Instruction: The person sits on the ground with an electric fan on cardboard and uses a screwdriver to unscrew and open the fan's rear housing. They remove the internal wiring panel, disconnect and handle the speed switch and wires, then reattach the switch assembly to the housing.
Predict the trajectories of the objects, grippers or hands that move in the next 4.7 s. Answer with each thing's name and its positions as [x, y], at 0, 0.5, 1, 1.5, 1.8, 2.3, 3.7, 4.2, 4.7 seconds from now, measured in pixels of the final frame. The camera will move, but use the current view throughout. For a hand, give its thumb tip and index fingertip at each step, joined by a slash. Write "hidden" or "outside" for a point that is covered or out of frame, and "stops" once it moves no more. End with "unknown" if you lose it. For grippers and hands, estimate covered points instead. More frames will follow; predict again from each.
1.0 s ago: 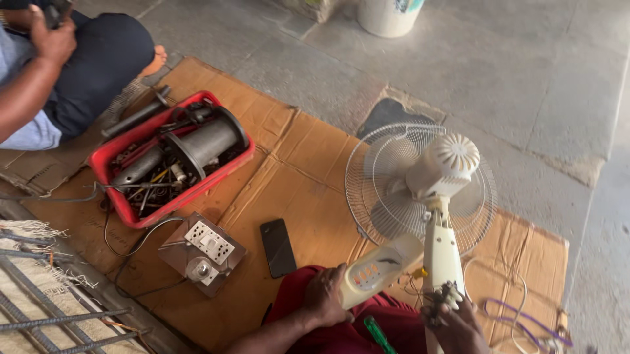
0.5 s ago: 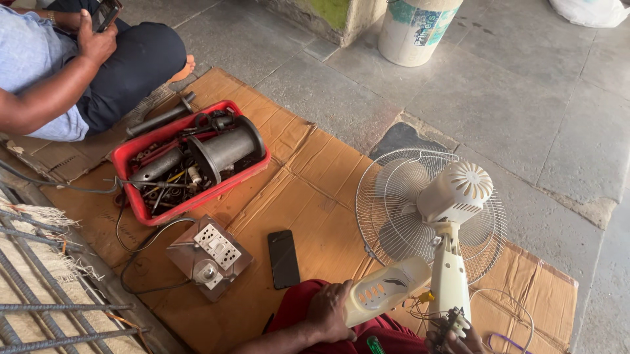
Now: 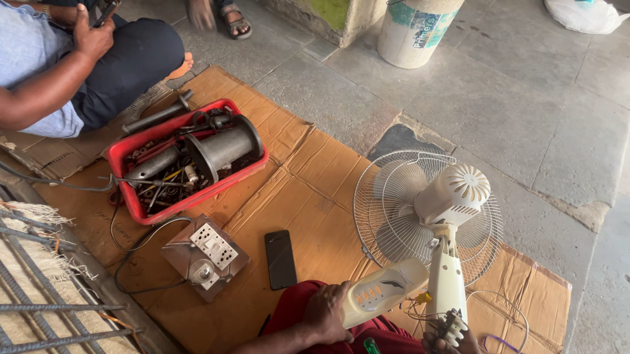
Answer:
fan speed switch assembly with wires: [449, 329] [449, 335] [456, 347] [458, 349] [456, 349] [452, 349] [412, 326] [416, 322] hidden
left hand: [353, 342]/[346, 279] [353, 344]/[349, 282] [352, 353]/[347, 288] stops
right hand: [432, 325]/[441, 285] [450, 333]/[447, 306] outside/[453, 327] outside/[458, 327] outside/[457, 328] outside/[455, 328] [403, 338]/[414, 306] [405, 332]/[416, 315] [366, 344]/[370, 321]

